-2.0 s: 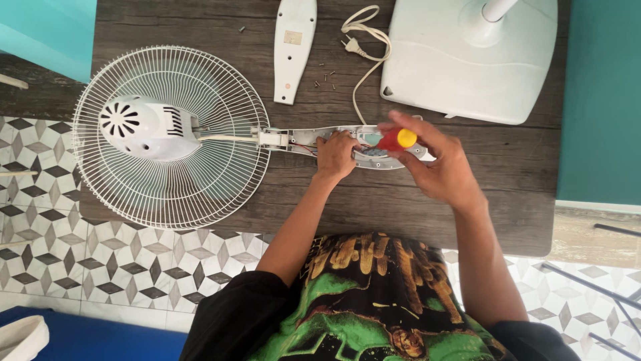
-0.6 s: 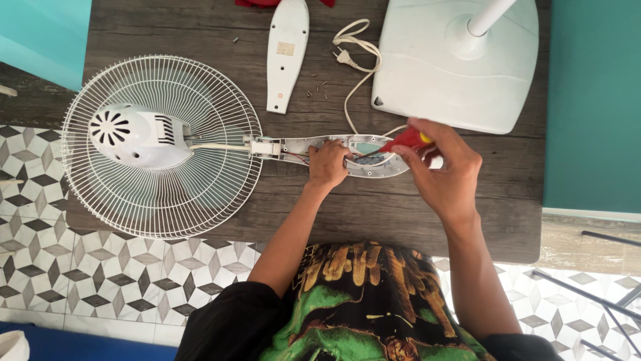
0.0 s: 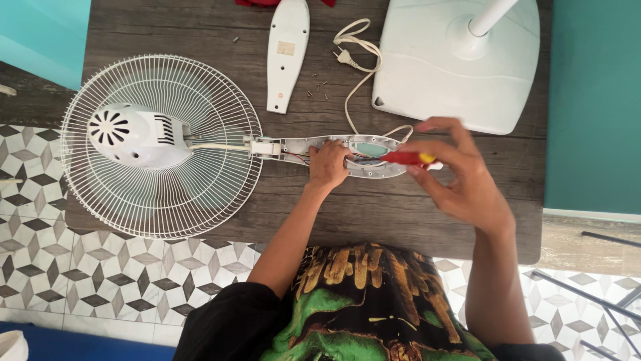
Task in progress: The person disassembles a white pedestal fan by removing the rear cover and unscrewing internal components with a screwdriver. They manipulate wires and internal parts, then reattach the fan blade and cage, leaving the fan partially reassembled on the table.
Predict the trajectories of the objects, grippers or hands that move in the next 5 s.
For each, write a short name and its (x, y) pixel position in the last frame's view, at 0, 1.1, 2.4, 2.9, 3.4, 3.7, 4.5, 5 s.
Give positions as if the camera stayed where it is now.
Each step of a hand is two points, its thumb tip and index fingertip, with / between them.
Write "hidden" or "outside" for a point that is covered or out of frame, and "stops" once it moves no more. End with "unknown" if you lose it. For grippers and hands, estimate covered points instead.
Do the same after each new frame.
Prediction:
red screwdriver with yellow cap: (395, 157) (396, 150) (386, 146) (383, 160) (380, 167) (392, 154) (390, 152) (390, 158)
right hand: (406, 172)/(401, 151) (413, 157)/(417, 131) (387, 153)/(399, 127) (396, 171)/(387, 147) (401, 181)/(390, 163) (406, 158)/(402, 139) (408, 155)/(398, 138) (406, 151)/(400, 136)

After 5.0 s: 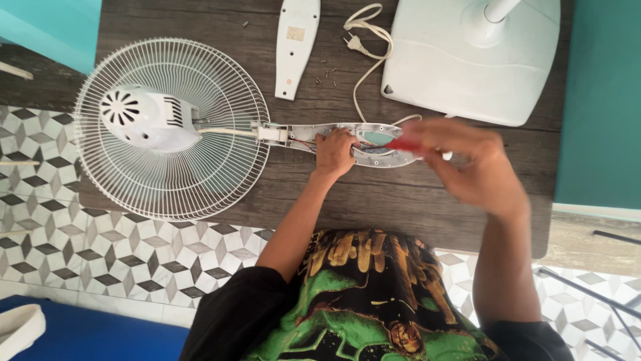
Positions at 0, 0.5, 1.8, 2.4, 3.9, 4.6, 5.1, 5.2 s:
red screwdriver with yellow cap: (399, 144) (403, 144) (395, 136) (403, 133) (412, 133) (428, 139) (427, 144) (425, 145)
left hand: (347, 153)/(355, 148) (349, 153)/(356, 147) (352, 148)/(355, 148) (358, 153)/(357, 145) (362, 153)/(358, 147) (360, 153)/(356, 148) (355, 152)/(353, 154) (354, 151)/(353, 152)
right hand: (415, 138)/(410, 121) (421, 166)/(393, 147) (410, 149)/(406, 127) (411, 130)/(422, 104) (418, 139)/(447, 110) (454, 131)/(485, 119) (451, 139)/(479, 126) (447, 141)/(475, 125)

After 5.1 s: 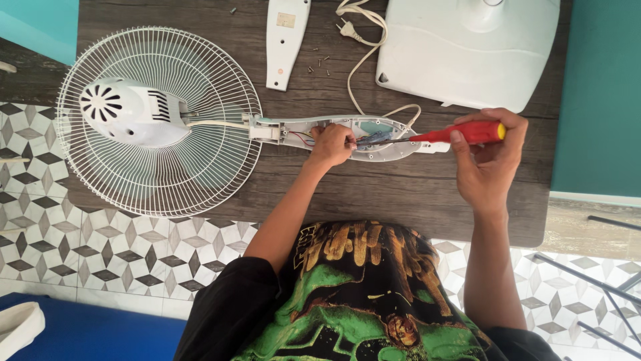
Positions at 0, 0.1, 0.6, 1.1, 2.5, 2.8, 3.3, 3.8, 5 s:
red screwdriver with yellow cap: (431, 137) (429, 138) (427, 144) (424, 146) (417, 149) (415, 153) (424, 154) (431, 151) (446, 133)
left hand: (355, 145)/(353, 147) (354, 144)/(353, 146) (355, 149)/(355, 148) (351, 149)/(355, 148) (348, 150)/(354, 151) (350, 151)/(355, 148) (352, 151)/(356, 149) (359, 155)/(359, 145) (351, 127)/(352, 129)
right hand: (455, 132)/(485, 118) (452, 134)/(480, 117) (447, 142)/(474, 121) (439, 144)/(465, 121) (431, 148)/(455, 131) (430, 156)/(453, 144) (443, 155)/(471, 144) (449, 154)/(480, 144) (480, 133)/(516, 137)

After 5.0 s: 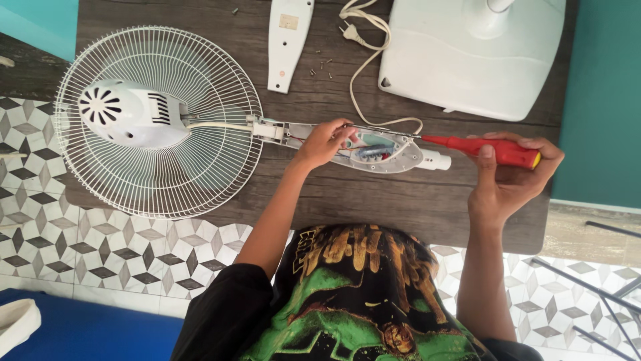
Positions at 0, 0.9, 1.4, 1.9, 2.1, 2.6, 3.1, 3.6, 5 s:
red screwdriver with yellow cap: (451, 142) (403, 93) (409, 93) (463, 150) (483, 173) (469, 172) (456, 171) (474, 166) (474, 166)
left hand: (354, 132)/(354, 133) (316, 75)/(314, 74) (313, 64)/(310, 54) (367, 128)/(364, 125) (393, 173)/(386, 139) (395, 175)/(402, 153) (397, 176)/(403, 155) (420, 177)/(416, 127) (426, 168)/(424, 121)
right hand: (485, 143)/(521, 148) (433, 71)/(455, 68) (433, 72)/(456, 69) (502, 148)/(524, 151) (525, 185)/(541, 192) (503, 191)/(510, 193) (474, 182)/(484, 175) (425, 139)/(419, 136) (444, 123)/(438, 124)

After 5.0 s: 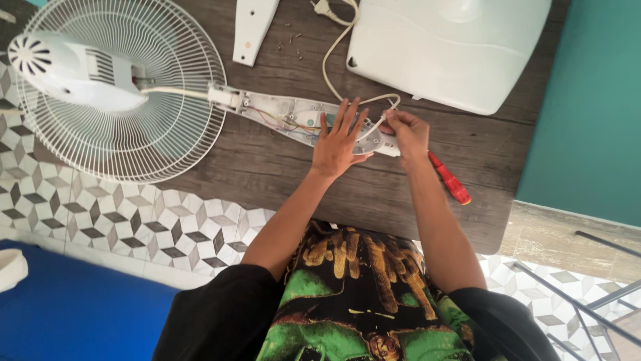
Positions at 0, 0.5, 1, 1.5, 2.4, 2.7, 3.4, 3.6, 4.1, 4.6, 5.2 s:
white fan neck housing: (306, 120) (306, 120) (306, 120) (306, 120) (306, 120) (304, 117) (283, 121) (275, 116) (242, 111) stops
white power cord with plug: (335, 46) (334, 41) (344, 48) (344, 53) (329, 56) (329, 55) (301, 57) (284, 49) (301, 52) (303, 40) (303, 40)
blue switch block with red button: (329, 130) (329, 130) (329, 130) (329, 130) (329, 130) (324, 125) (271, 119) (264, 110) (230, 103) stops
left hand: (370, 158)/(367, 109) (365, 158)/(362, 110) (366, 158)/(361, 109) (302, 120)/(299, 112) (305, 102)/(296, 88) (269, 110)/(266, 101) (255, 106)/(254, 92) (252, 106)/(249, 90) (243, 112)/(237, 88) (204, 127)/(203, 114) (214, 190)/(221, 187)
right hand: (390, 113)/(386, 114) (395, 111)/(389, 110) (436, 111)/(428, 116) (441, 110)/(428, 111) (340, 145)/(340, 114) (332, 148)/(308, 122) (298, 139)/(300, 108) (310, 177)/(302, 141) (331, 133)/(339, 122) (266, 128)/(269, 118) (221, 148)/(218, 119)

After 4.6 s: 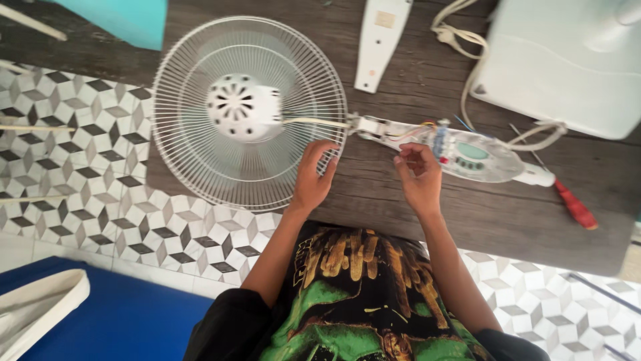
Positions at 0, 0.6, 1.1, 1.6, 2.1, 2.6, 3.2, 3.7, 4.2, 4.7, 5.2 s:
fan head with white wire cage: (249, 113) (249, 113) (256, 119) (252, 121) (230, 104) (222, 75) (194, 99) (186, 98) (182, 81) (195, 80) (195, 80)
white fan neck housing: (453, 151) (453, 151) (453, 151) (453, 151) (453, 151) (453, 151) (453, 151) (453, 151) (443, 142) (445, 149) (414, 172)
blue switch block with red button: (442, 142) (442, 142) (442, 142) (442, 142) (442, 142) (442, 142) (442, 142) (442, 142) (423, 136) (431, 143) (395, 167)
left hand: (336, 159)/(336, 146) (317, 215)/(321, 211) (289, 205)/(288, 199) (286, 206)/(287, 202) (281, 192)/(283, 184) (317, 146)/(312, 144) (310, 106)/(298, 113) (326, 124)/(307, 104) (338, 134)/(316, 110) (348, 149)/(335, 139) (341, 164)/(332, 151)
right hand: (397, 158)/(402, 148) (341, 176)/(342, 149) (336, 198)/(332, 152) (323, 185)/(334, 143) (330, 170)/(333, 131) (311, 177)/(318, 148) (302, 171)/(300, 160) (312, 135)/(318, 116) (399, 146)/(425, 118) (405, 153)/(423, 132) (370, 179)/(388, 156)

